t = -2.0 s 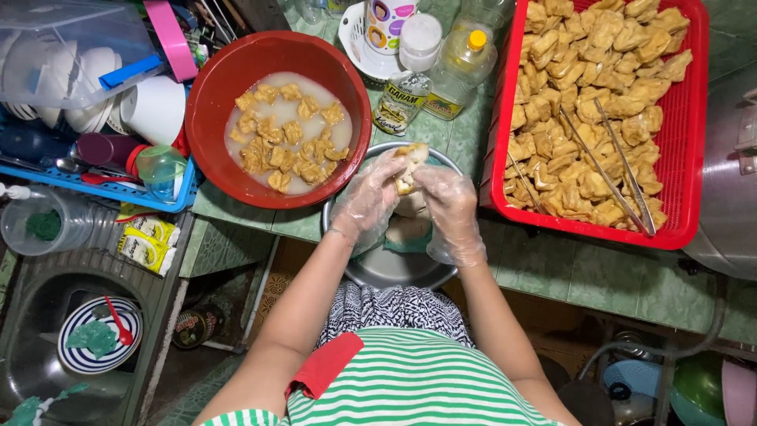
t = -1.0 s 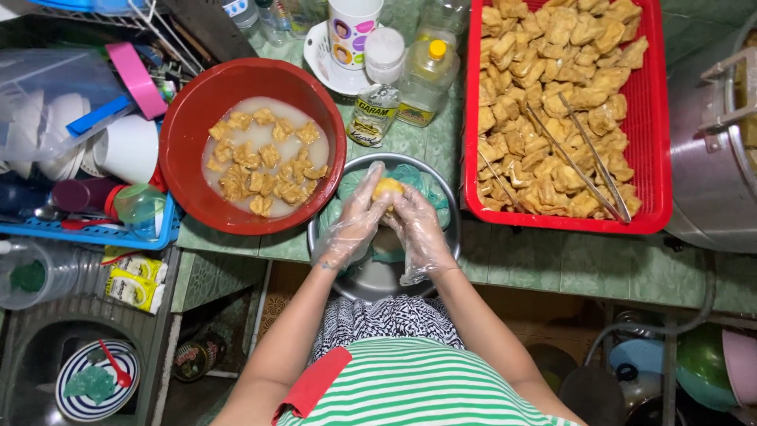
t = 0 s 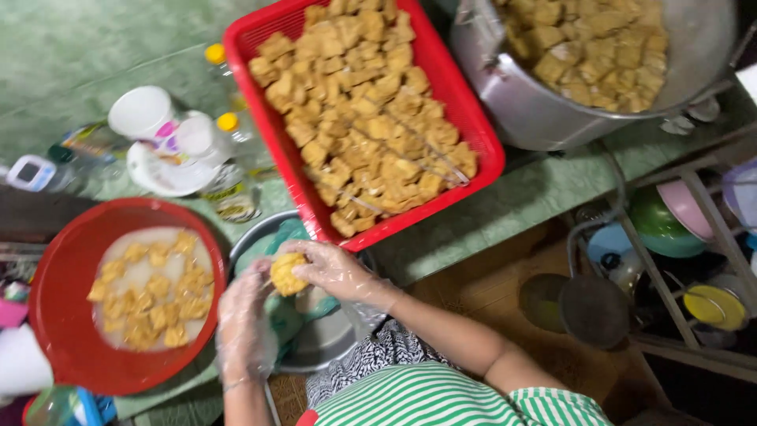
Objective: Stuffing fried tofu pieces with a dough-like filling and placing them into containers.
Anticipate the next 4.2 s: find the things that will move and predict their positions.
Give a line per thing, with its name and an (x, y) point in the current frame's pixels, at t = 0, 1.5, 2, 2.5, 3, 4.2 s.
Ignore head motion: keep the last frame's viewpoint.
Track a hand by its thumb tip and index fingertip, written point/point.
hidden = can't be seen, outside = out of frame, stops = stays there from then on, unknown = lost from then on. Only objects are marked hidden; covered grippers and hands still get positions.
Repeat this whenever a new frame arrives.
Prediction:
left hand: (257, 276)/(263, 261) (178, 297)/(177, 290) (147, 317)/(148, 318) (150, 332)/(142, 324) (149, 284)/(147, 275) (105, 269)/(117, 271)
right hand: (297, 270)/(284, 248) outside (614, 47)/(605, 75) (298, 303)/(322, 292) (307, 308)/(320, 303) (315, 268)/(315, 254)

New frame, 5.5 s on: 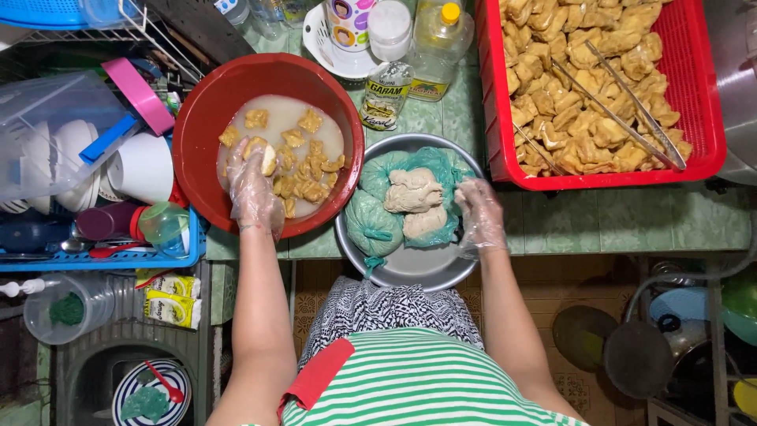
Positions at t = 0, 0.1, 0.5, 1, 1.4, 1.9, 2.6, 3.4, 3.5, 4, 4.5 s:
fried tofu piece: (260, 155) (260, 156) (276, 147) (269, 155) (285, 156) (275, 160) (291, 156) (385, 180) (386, 182) (373, 175) (383, 180)
small lump of pale filling: hidden (462, 188) (455, 188) (448, 187) (457, 193) (454, 193) (448, 190) (430, 185) (424, 182) (387, 190) hidden
left hand: (262, 152)/(246, 137) (265, 155)/(246, 139) (281, 152)/(265, 134) (279, 150)/(253, 135) (268, 145)/(275, 138) (288, 160)/(279, 146) (276, 147)/(281, 138) (372, 170)/(382, 157) (376, 172)/(385, 159) (390, 176)/(387, 156) (409, 187)/(402, 160)
right hand: (462, 185)/(467, 180) (478, 175)/(470, 174) (436, 180)/(441, 174) (451, 174)/(446, 172) (466, 177)/(465, 176) (448, 190)/(451, 179) (448, 183)/(448, 178) (434, 177)/(430, 166) (420, 189)/(417, 168) (388, 194)/(385, 180) (406, 192)/(413, 181)

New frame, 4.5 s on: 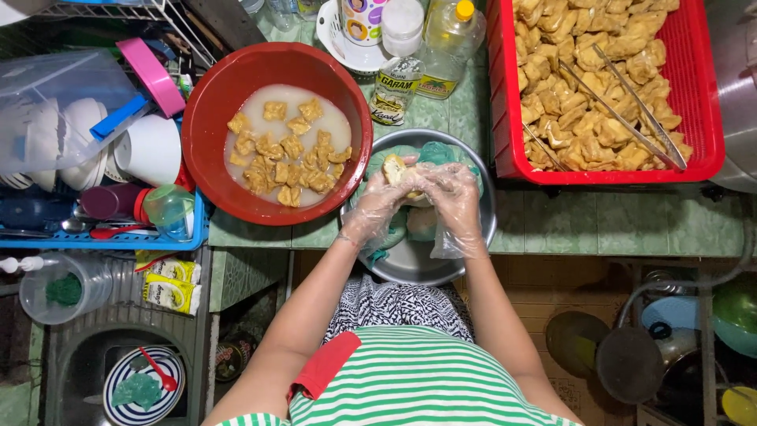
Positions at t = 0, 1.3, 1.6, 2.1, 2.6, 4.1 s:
fried tofu piece: (395, 170) (432, 178) (428, 181) (435, 179) (619, 173) hidden
left hand: (420, 178)/(413, 152) (431, 211)/(434, 181) (419, 182)/(410, 160) (413, 168)/(416, 170) (424, 207)/(401, 180) (411, 189)/(388, 172)
right hand: (417, 183)/(424, 173) (421, 179)/(428, 164) (426, 184)/(436, 164) (441, 175)/(443, 160) (632, 175)/(617, 144) outside

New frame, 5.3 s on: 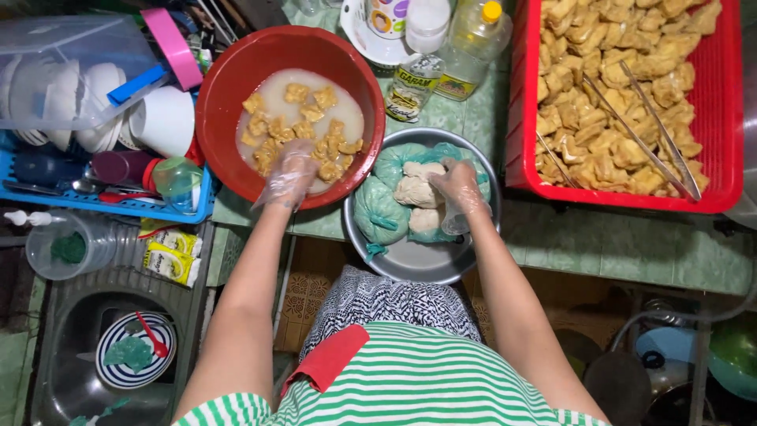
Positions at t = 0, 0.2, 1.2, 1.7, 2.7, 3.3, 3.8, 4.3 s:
fried tofu piece: hidden hidden (322, 82) (315, 95) (301, 104) (306, 124) (309, 139) (300, 144)
small lump of pale filling: hidden hidden hidden hidden (453, 182) (460, 187) (468, 193) (468, 199)
left hand: (319, 160)/(312, 146) (336, 146)/(330, 128) (334, 81)/(325, 78) (326, 91)/(323, 88) (321, 114)/(308, 115) (316, 96)/(315, 107) (297, 126)/(307, 117) (301, 136)/(295, 123)
right hand: (429, 177)/(439, 166) (433, 177)/(440, 169) (438, 182)/(441, 169) (437, 180)/(443, 167) (448, 184)/(451, 180) (443, 201)/(449, 197) (479, 180)/(480, 180) (469, 180)/(475, 177)

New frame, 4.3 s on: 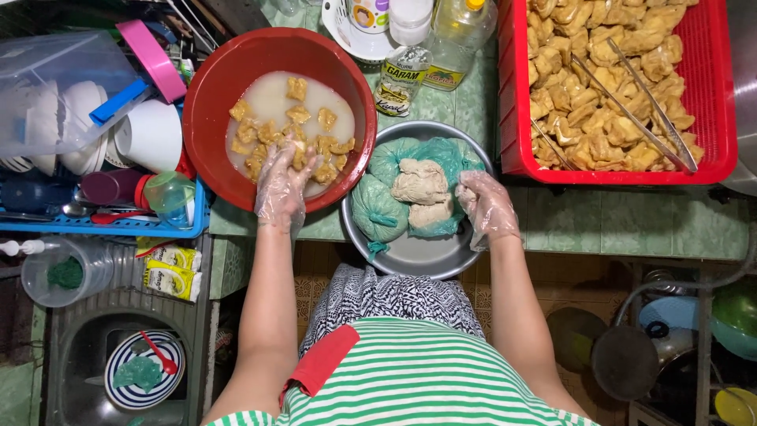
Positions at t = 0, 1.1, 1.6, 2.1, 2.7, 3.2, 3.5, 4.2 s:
fried tofu piece: (293, 154) (322, 155) (372, 151) (404, 146) (413, 141) (393, 152) (398, 152) (379, 149)
small lump of pale filling: (466, 195) (436, 179) (404, 152) (409, 136) (409, 154) (395, 166) hidden hidden
left hand: (294, 147)/(285, 133) (315, 141)/(318, 133) (363, 151)/(368, 116) (393, 120)/(411, 106) (399, 126)/(414, 117) (377, 131)/(392, 120) (382, 133)/(398, 123) (361, 127)/(381, 118)
right hand: (465, 176)/(471, 173) (454, 174)/(446, 161) (422, 155)/(412, 132) (420, 158)/(410, 139) (404, 174)/(414, 162) (404, 185)/(406, 171) (404, 193)/(397, 170) (427, 177)/(431, 171)

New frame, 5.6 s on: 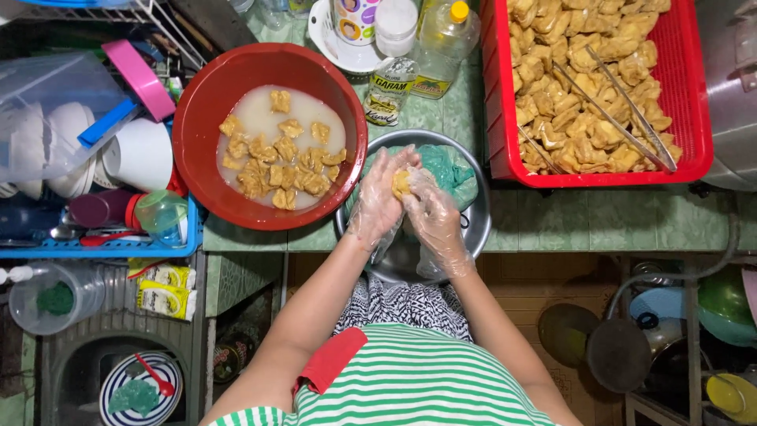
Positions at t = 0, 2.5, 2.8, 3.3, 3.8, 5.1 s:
left hand: (381, 148)/(412, 147) (385, 188)/(379, 185) (351, 176)/(353, 181) (272, 188)/(274, 186) (315, 125)/(315, 120) (299, 143)/(297, 147)
right hand: (400, 199)/(409, 187) outside outside (508, 192)/(505, 189) (412, 208)/(409, 203) (416, 205)/(418, 196)

